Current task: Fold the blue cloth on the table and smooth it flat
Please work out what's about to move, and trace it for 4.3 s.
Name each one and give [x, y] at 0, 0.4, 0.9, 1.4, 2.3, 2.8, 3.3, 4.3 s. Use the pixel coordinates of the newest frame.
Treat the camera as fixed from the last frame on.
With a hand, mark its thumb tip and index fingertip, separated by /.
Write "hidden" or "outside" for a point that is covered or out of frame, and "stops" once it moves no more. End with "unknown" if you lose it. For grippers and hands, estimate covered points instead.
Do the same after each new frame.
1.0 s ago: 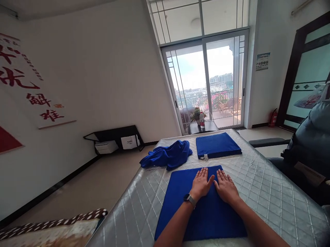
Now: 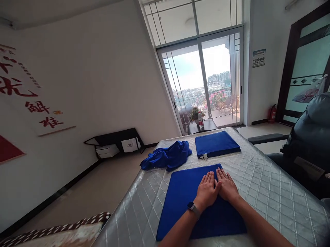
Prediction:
left hand: [220, 183]/[215, 173] [189, 186]/[184, 177] [182, 187]/[176, 179] [182, 187]/[176, 179] [225, 188]/[222, 176] [183, 193]/[178, 182] [180, 195]/[174, 184] [228, 217]/[224, 194]
right hand: [215, 181]/[217, 171] [215, 179]/[217, 170] [214, 180]/[217, 170] [215, 186]/[218, 175] [221, 192]/[217, 179] unknown

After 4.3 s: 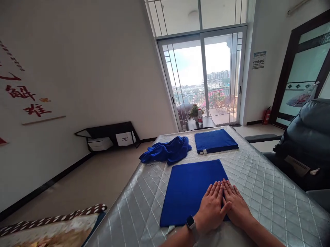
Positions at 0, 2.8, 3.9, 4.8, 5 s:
left hand: [228, 205]/[224, 186] outside [179, 214]/[173, 198] [219, 195]/[216, 179] [223, 187]/[219, 175]
right hand: [222, 198]/[219, 185] [225, 213]/[223, 197] [224, 212]/[223, 196] [218, 186]/[218, 175] [220, 187]/[217, 176]

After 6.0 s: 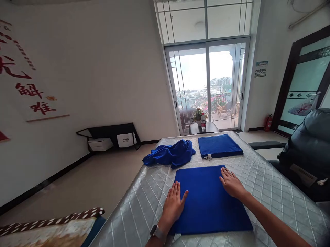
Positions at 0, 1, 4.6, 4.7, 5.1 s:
blue cloth: [207, 198] [207, 198] hidden [233, 194] [219, 134]
left hand: [187, 193]/[179, 184] [230, 174]/[225, 167] unknown

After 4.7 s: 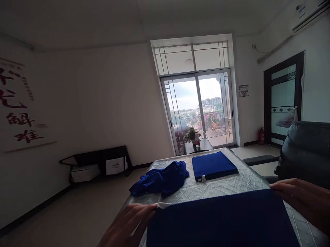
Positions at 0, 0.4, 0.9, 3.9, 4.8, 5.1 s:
blue cloth: [219, 223] [207, 154] [212, 164] [186, 161] stops
blue cloth: hidden hidden hidden [153, 171] [173, 180] [195, 176]
left hand: [155, 209]/[162, 200] [181, 140]/[182, 141] [197, 169]/[198, 169] [148, 152]/[149, 151] [170, 159]/[170, 159] [191, 177]/[192, 173]
right hand: [273, 192]/[262, 183] [230, 132]/[228, 133] [231, 160]/[229, 160] unknown

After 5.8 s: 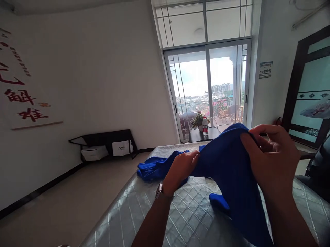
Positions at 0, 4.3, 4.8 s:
blue cloth: [236, 175] outside outside
left hand: [199, 156]/[201, 155] [135, 227]/[140, 213] [135, 230]/[139, 212]
right hand: [244, 132]/[250, 132] [274, 217]/[263, 209] unknown

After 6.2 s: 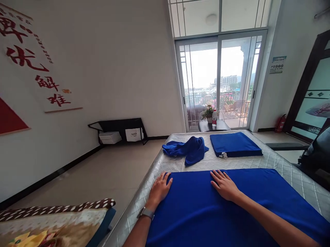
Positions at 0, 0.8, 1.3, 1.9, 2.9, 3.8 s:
right hand: [211, 183]/[210, 173] [269, 181]/[266, 172] [264, 177]/[263, 169] [183, 189]/[184, 178] [267, 176]/[266, 169] [204, 208]/[204, 189]

